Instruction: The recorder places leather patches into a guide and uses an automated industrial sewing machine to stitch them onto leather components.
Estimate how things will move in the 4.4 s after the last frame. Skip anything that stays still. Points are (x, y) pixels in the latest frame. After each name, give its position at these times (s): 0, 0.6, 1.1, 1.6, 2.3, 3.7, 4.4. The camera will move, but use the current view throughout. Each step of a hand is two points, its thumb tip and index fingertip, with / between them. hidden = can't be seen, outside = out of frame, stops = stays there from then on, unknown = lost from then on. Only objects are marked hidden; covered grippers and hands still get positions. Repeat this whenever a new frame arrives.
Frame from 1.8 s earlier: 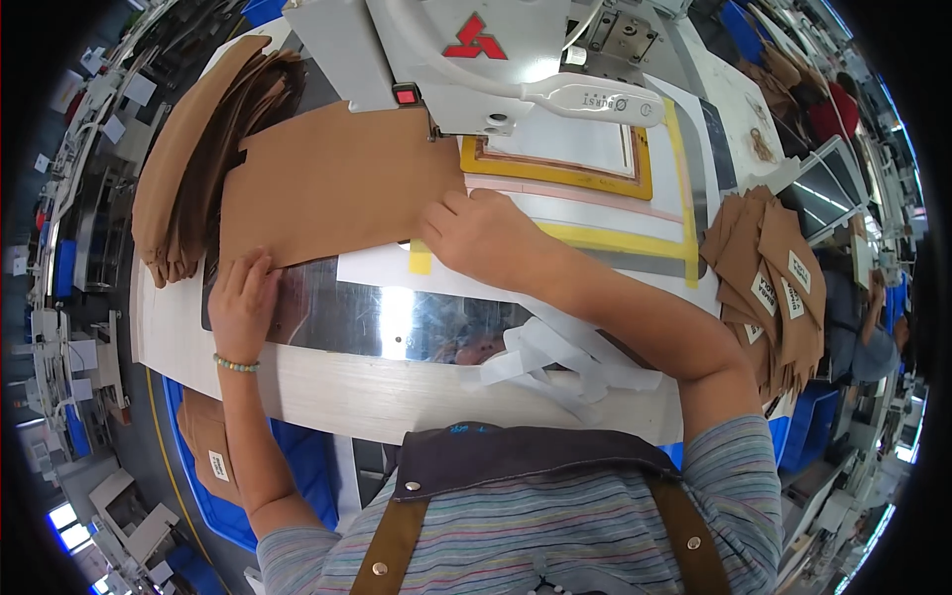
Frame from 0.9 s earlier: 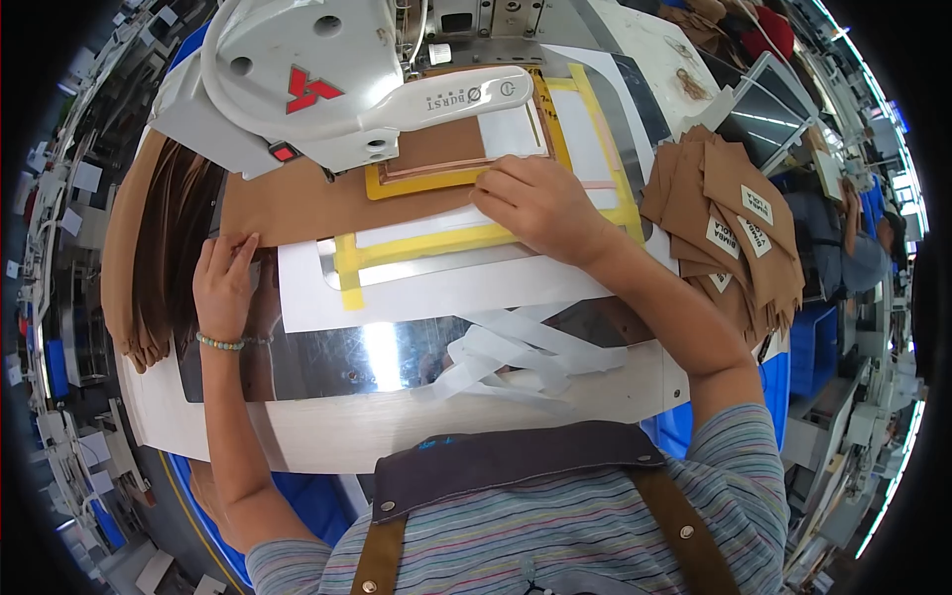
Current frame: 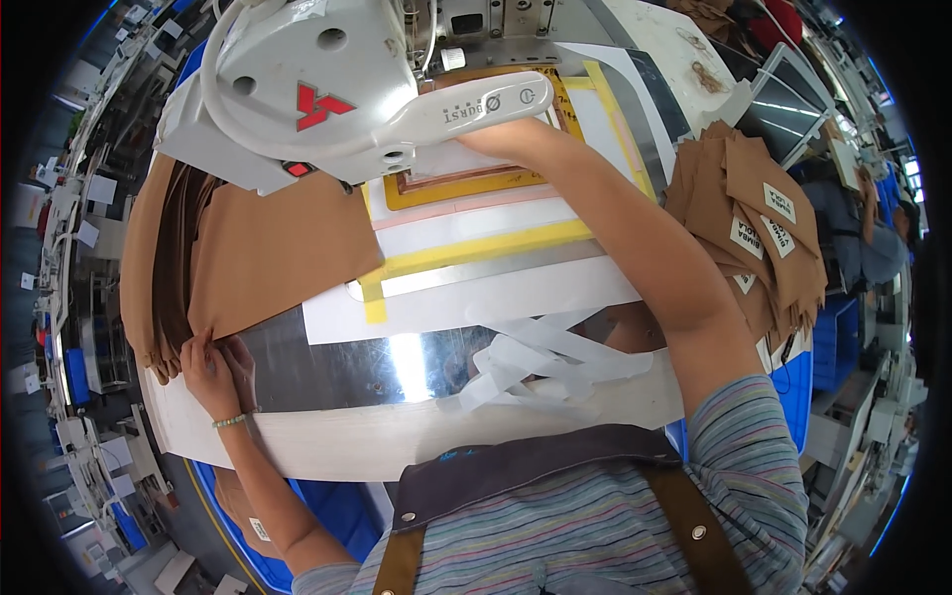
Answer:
left hand: (208, 349)/(206, 330) (209, 348)/(207, 327) (218, 331)/(207, 303) (427, 256)/(398, 207) (432, 258)/(395, 199) stops
right hand: (433, 121)/(425, 121) (446, 150)/(431, 160) (498, 112)/(495, 94) (530, 159)/(537, 152) (559, 144)/(560, 147) (570, 156)/(560, 156) (555, 115)/(562, 126)

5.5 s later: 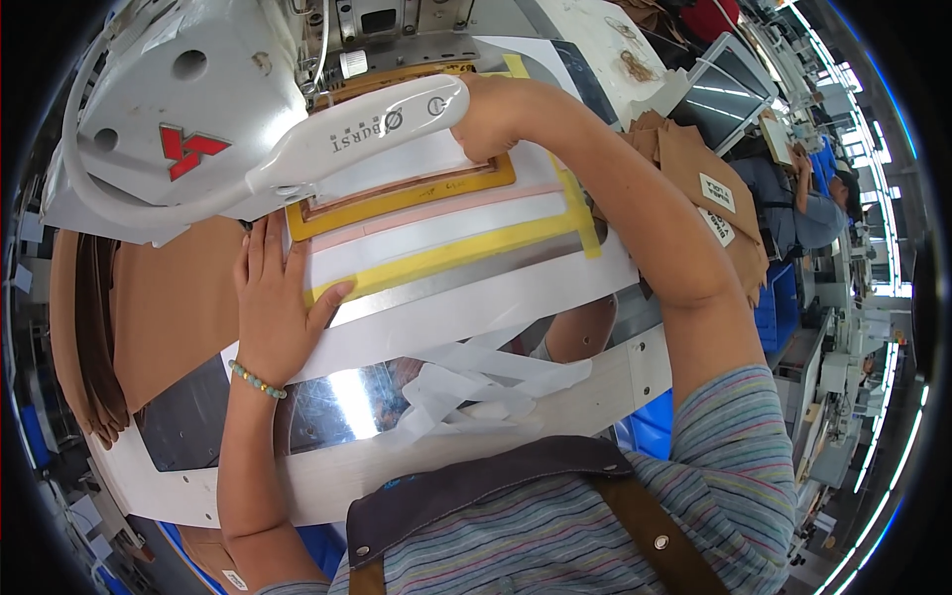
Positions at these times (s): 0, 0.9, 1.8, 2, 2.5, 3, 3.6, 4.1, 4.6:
large brown leather panel: (181, 297) (181, 297) (181, 297) (181, 297) (181, 297) (181, 297) (184, 282) (203, 272) (373, 179)
left hand: (343, 283)/(300, 226) (341, 282)/(299, 224) (345, 279)/(301, 223) (347, 279)/(300, 226) (348, 277)/(302, 220) (217, 341)/(198, 278) (145, 384)/(144, 367) (160, 369)/(157, 345) (240, 268)/(243, 256)
right hand: (481, 144)/(476, 141) (485, 153)/(466, 143) (497, 152)/(484, 141) (477, 129)/(469, 130) (481, 153)/(483, 153) (488, 99)/(485, 98) (294, 292)/(285, 293) (346, 258)/(342, 256) (540, 191)/(540, 191)

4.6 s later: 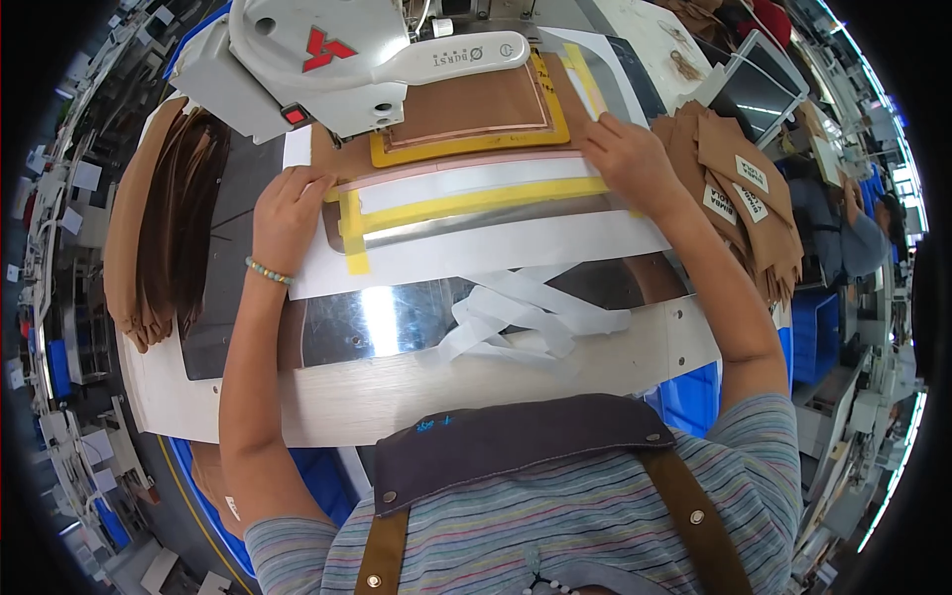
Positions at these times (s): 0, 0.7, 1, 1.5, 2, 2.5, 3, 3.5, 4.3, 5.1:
large brown leather panel: (454, 119) (481, 108) (472, 117) (464, 115) (469, 109) (478, 109) stops
brown patch with white label: (742, 167) (742, 167) (742, 167) (742, 167) (742, 167) (727, 154) (529, 81) (443, 112) (468, 105) (456, 104)
left hand: (319, 193)/(324, 181) (349, 210)/(349, 171) (357, 214)/(352, 172) (358, 212)/(346, 177) (342, 212)/(339, 176) (682, 494)/(702, 468) (477, 372)/(499, 339) (359, 155)/(366, 133) (379, 127)/(392, 102) (338, 130)/(349, 108)
right hand: (594, 157)/(594, 156) (602, 180)/(609, 151) (610, 180)/(610, 150) (610, 177)/(606, 149) (602, 180)/(604, 151) (752, 173)/(762, 173) (558, 81)/(549, 70) (449, 114)/(434, 106) (431, 143)/(400, 144) (432, 143)/(405, 144)

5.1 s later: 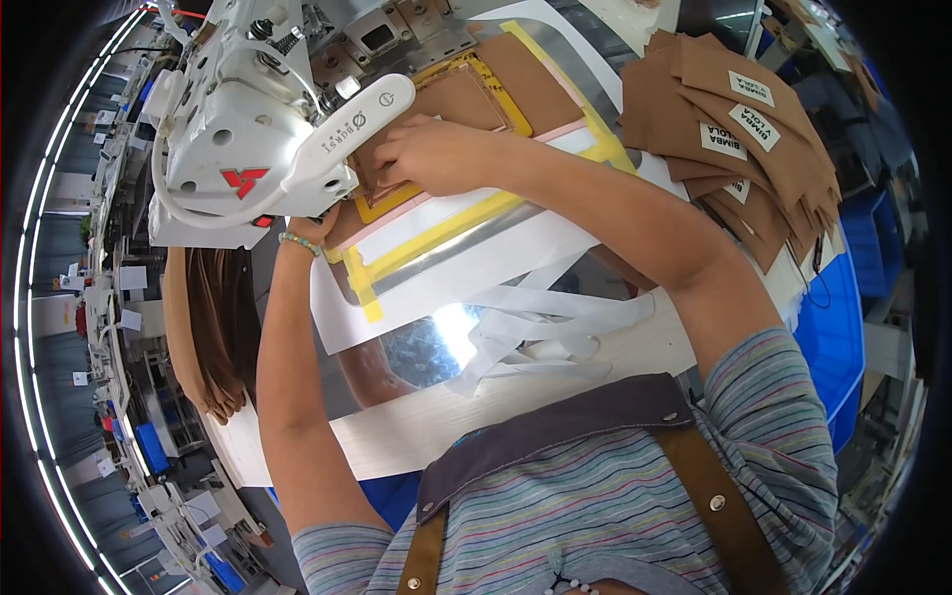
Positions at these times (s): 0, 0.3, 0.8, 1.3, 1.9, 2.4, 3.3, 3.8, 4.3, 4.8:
large brown leather panel: (446, 122) (446, 122) (446, 122) (446, 122) (446, 122) (467, 186) (452, 194) (415, 210) (384, 230) (354, 252)
brown patch with white label: (431, 126) (443, 119) (429, 124) (432, 160) (451, 191) (461, 182) (451, 191) (422, 202) (390, 225) (358, 246)
left hand: (337, 186)/(339, 163) (338, 150)/(350, 129) (332, 185)/(331, 164) (324, 206)/(322, 192) (353, 252)/(357, 234) (419, 249)/(423, 208) (425, 246)/(428, 206) (421, 245)/(423, 207) (408, 248)/(406, 211) (389, 246)/(384, 212)
right hand: (414, 178)/(391, 187) (424, 176)/(401, 183) (406, 181)/(389, 184) (406, 177)/(382, 182) (445, 195)/(421, 195) (536, 162)/(504, 143) (520, 168)/(496, 148) (482, 187)/(456, 167) (446, 204)/(432, 191) (428, 223)/(408, 207)

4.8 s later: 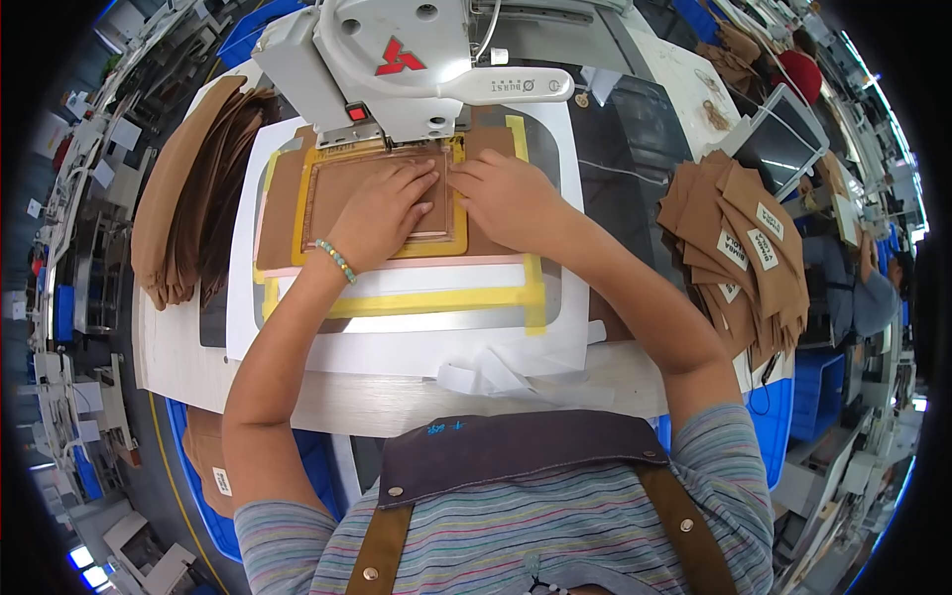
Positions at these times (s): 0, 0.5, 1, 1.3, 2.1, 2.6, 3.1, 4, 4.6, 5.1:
large brown leather panel: (381, 198) (379, 196) (374, 192) (379, 183) (384, 146) (396, 144) (380, 151) (478, 174) (340, 155) (208, 408)
brown patch with white label: (379, 196) (379, 190) (379, 189) (381, 183) (380, 151) (380, 150) (366, 138) (359, 135) (353, 133) (211, 424)
translucent white tape strip: hidden hidden hidden hidden hidden hidden hidden (466, 345) (524, 233) (569, 215)
curled white backing strip: hidden hidden hidden hidden hidden hidden hidden hidden (482, 292) (519, 271)
left hand: (423, 207)/(435, 174) (386, 242)/(401, 209) (407, 265)/(426, 219) (417, 258)/(434, 209) (421, 203)/(434, 167) (382, 168)/(391, 148) (272, 172)/(268, 151) (356, 168)/(347, 162) (261, 165)/(262, 166) (197, 495)/(171, 485)
right hand: (471, 204)/(460, 181) (484, 226)/(458, 206) (469, 255)/(437, 238) (468, 251)/(439, 233) (464, 209)/(442, 186) (451, 264)/(411, 241) (580, 489)/(536, 487) (487, 355)/(478, 348) (511, 258)/(497, 240) (573, 201)/(538, 198)

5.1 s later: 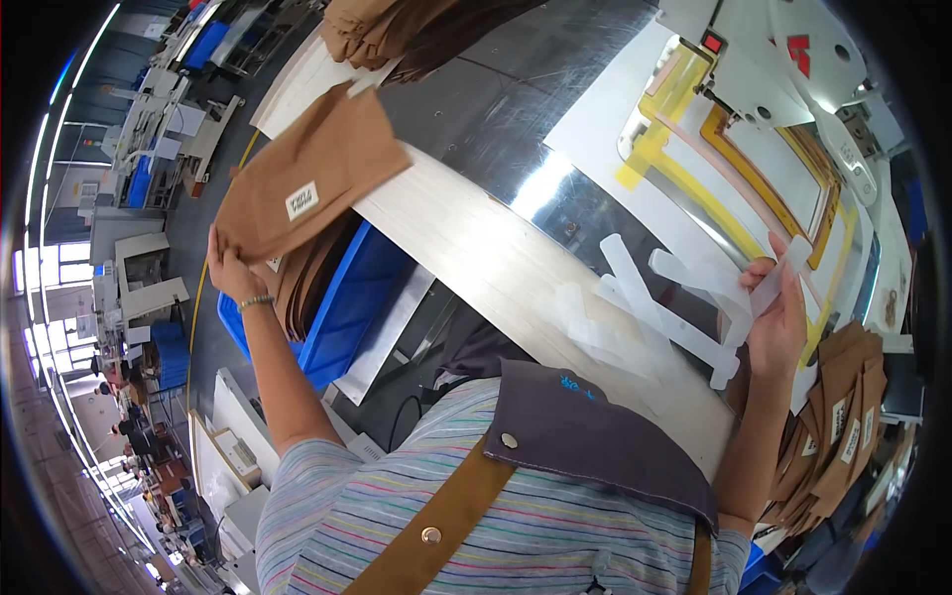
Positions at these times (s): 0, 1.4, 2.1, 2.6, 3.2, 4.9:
large brown leather panel: (309, 176) (313, 208) stops
brown patch with white label: (300, 190) (299, 229) stops
translucent white tape strip: (779, 274) (735, 196) (742, 143) (733, 134) (778, 176) hidden
curled white backing strip: (696, 275) (713, 235) (723, 256) stops
left hand: (236, 246)/(217, 223) (637, 156)/(648, 113) (679, 170)/(696, 141) (688, 181)/(692, 133) (688, 181)/(693, 127) (692, 175)/(699, 125)
right hand: (793, 267)/(766, 237) (752, 209)/(746, 188) (761, 163)/(759, 162) (732, 149)/(739, 148) (792, 191)/(791, 184) (823, 200)/(818, 200)

